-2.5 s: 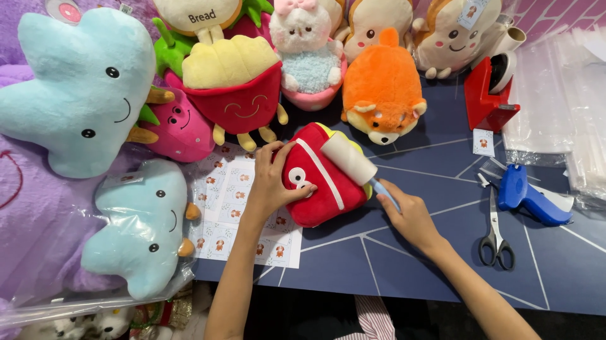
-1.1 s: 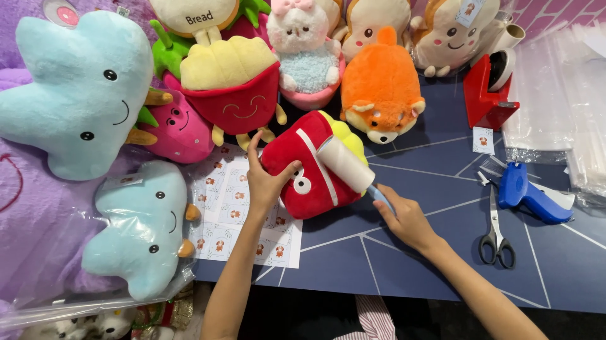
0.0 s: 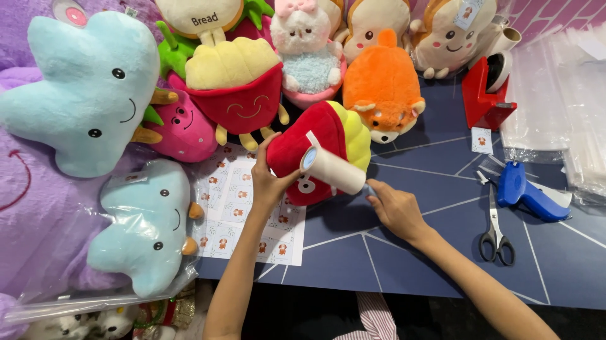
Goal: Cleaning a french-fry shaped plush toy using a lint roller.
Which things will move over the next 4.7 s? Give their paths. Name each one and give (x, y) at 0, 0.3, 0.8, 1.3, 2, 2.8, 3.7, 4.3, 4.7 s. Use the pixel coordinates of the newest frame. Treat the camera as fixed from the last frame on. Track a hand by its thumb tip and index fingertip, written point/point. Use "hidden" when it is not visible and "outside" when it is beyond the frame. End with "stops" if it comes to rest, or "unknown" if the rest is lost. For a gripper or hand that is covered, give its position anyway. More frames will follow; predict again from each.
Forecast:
red french-fry plush with googly eyes and white stripe: (318, 153) (306, 148) (310, 146) (309, 151) (308, 155) (304, 156) (322, 188) (308, 159) (309, 156)
white lint roller with blue handle: (338, 174) (356, 141) (343, 159) (360, 143) (359, 144) (355, 148) (351, 156) (339, 167) (357, 153)
left hand: (308, 169)/(276, 132) (305, 169)/(267, 132) (308, 172)/(273, 134) (308, 170)/(272, 131) (301, 162)/(258, 126) (294, 157)/(265, 137) (304, 158)/(288, 148) (289, 154)/(262, 137) (299, 163)/(263, 142)
right hand: (369, 196)/(367, 183) (378, 181)/(376, 169) (369, 192)/(368, 178) (380, 180)/(377, 172) (377, 184)/(375, 177) (374, 187)/(372, 181) (379, 185)/(380, 182) (366, 199)/(369, 196) (374, 189)/(373, 188)

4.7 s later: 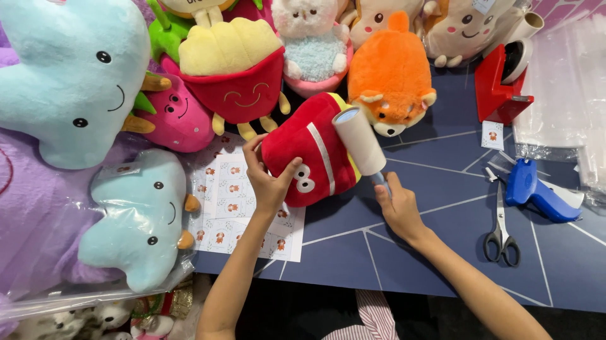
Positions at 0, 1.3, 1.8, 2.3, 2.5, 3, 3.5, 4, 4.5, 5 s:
red french-fry plush with googly eyes and white stripe: (311, 150) (318, 141) (319, 140) (322, 138) (320, 141) (325, 142) (322, 141) (323, 142) (325, 147) (322, 147)
white lint roller with blue handle: (362, 146) (340, 171) (336, 172) (334, 171) (368, 138) (374, 134) (370, 136) (366, 140) (375, 133) (364, 144)
left hand: (300, 158)/(262, 135) (311, 170)/(267, 146) (309, 169)/(271, 147) (291, 164)/(286, 136) (296, 164)/(290, 137) (300, 165)/(294, 140) (299, 162)/(293, 136) (297, 161)/(292, 136) (291, 161)/(289, 140) (289, 160)/(289, 138)
right hand: (378, 185)/(377, 184) (369, 197)/(371, 186) (368, 201)/(368, 192) (364, 200)/(365, 190) (386, 179)/(383, 175) (388, 177)/(385, 174) (385, 178)/(383, 175) (382, 181)/(382, 176) (391, 174)/(394, 167) (379, 185)/(382, 178)

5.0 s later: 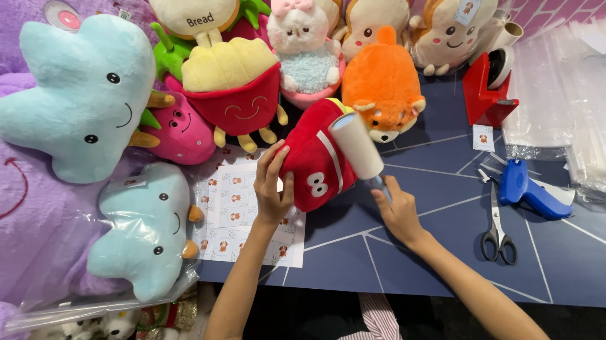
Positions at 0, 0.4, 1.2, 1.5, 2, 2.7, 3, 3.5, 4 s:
red french-fry plush with googly eyes and white stripe: (318, 155) (321, 156) (325, 162) (323, 158) (322, 159) (327, 163) stops
white lint roller with blue handle: (359, 151) (372, 140) (357, 149) (349, 158) (356, 149) (359, 148) (342, 161) (354, 151) (359, 146)
right hand: (375, 190)/(378, 183) (384, 179)/(386, 174) (376, 186)/(376, 181) (375, 190)/(376, 182) (379, 185)/(379, 177) (376, 187)/(377, 184) (363, 196)/(366, 193) (374, 187)/(374, 187) (377, 183)/(375, 185)

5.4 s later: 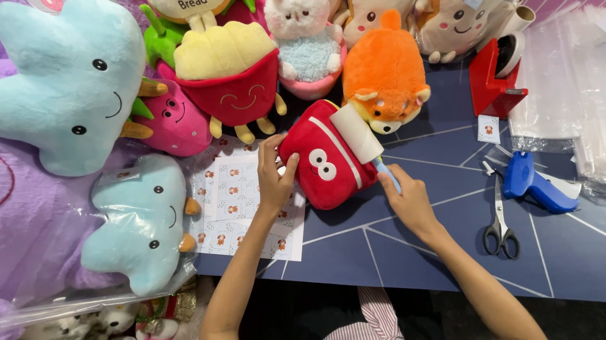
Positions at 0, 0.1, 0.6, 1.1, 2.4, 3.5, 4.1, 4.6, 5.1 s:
red french-fry plush with googly eyes and white stripe: (328, 155) (329, 156) (329, 152) (331, 148) (326, 147) (312, 162) (315, 182) (318, 182) (313, 165)
white lint roller with blue handle: (361, 139) (353, 147) (357, 143) (354, 149) (365, 138) (345, 153) (348, 153) (353, 147) (364, 139)
left hand: (295, 152)/(286, 135) (295, 152)/(286, 136) (300, 159)/(289, 140) (304, 165)/(295, 145) (295, 156)/(283, 137) (271, 159)/(269, 133) (287, 153)/(281, 148) (295, 156)/(279, 141) (280, 144)/(277, 138)
right hand: (382, 175)/(379, 177) (374, 182)/(372, 182) (378, 181)/(379, 186) (374, 186)/(374, 184) (380, 176)/(379, 181) (372, 185)/(372, 185) (376, 182)/(378, 181) (381, 177)/(381, 175) (385, 172)/(387, 172)

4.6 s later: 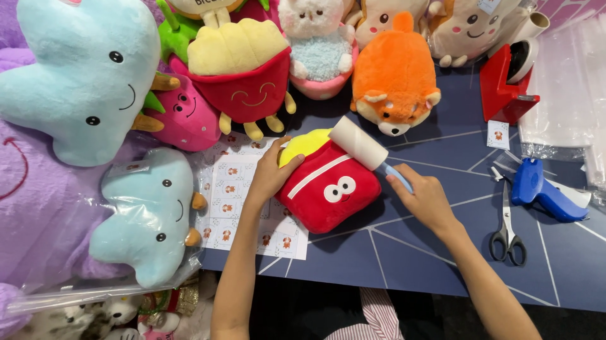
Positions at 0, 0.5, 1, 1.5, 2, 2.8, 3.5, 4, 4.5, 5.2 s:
red french-fry plush with googly eyes and white stripe: (327, 180) (322, 163) (319, 159) (322, 160) (324, 162) (327, 159) (328, 162) (328, 161) (323, 161) (323, 159)
white lint roller with blue handle: (363, 147) (373, 139) (375, 138) (375, 136) (376, 137) (359, 173) (389, 147) (385, 149) (381, 156) (373, 167)
left hand: (304, 154)/(288, 138) (291, 142)/(287, 135) stops
right hand: (389, 178)/(390, 176) (394, 173)/(396, 173) (395, 176)/(397, 173) (394, 173)/(395, 168) (395, 175)/(397, 170) (389, 197)/(391, 191) (409, 183)/(411, 187) (406, 183)/(409, 187) (405, 188)/(405, 183) (405, 192)/(404, 185)

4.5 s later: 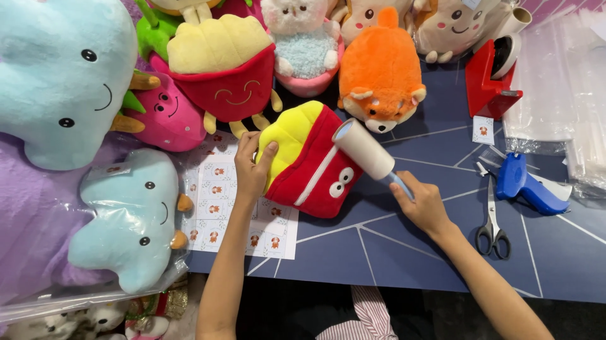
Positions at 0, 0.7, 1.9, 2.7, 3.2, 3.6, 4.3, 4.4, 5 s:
white lint roller with blue handle: (368, 154) (361, 166) (374, 151) (345, 190) (345, 181) (335, 204) (367, 150) (367, 152) (345, 190)
right hand: (392, 186)/(392, 181) (392, 190)/(391, 182) (396, 183)/(397, 181) (378, 203)/(377, 199) (375, 201)/(382, 199) (371, 207)/(378, 205) (386, 183)/(393, 191) (387, 184)/(394, 191) (375, 204)/(382, 203)

